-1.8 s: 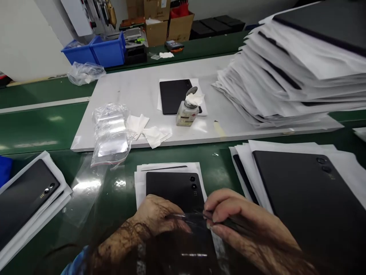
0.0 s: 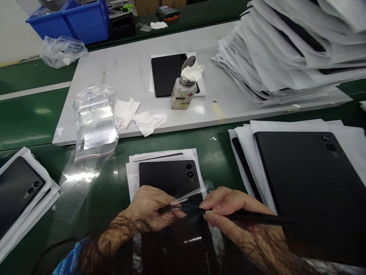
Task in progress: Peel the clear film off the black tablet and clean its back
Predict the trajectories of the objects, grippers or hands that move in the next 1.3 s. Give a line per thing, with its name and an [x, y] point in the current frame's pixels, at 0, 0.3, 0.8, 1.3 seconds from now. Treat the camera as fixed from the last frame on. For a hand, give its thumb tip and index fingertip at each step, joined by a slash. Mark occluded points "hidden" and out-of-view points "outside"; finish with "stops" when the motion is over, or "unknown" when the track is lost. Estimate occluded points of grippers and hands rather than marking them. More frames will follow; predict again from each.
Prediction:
black tweezers: [249, 217] [255, 227] hidden hidden
clear plastic film sheet: [192, 203] [187, 195] [184, 196] [183, 197]
left hand: [193, 213]/[181, 211] [185, 205]/[182, 208] [179, 209]/[180, 217] [181, 211]/[180, 220]
right hand: [195, 207]/[215, 220] [197, 209]/[207, 222] [197, 216]/[195, 223] [200, 226]/[201, 231]

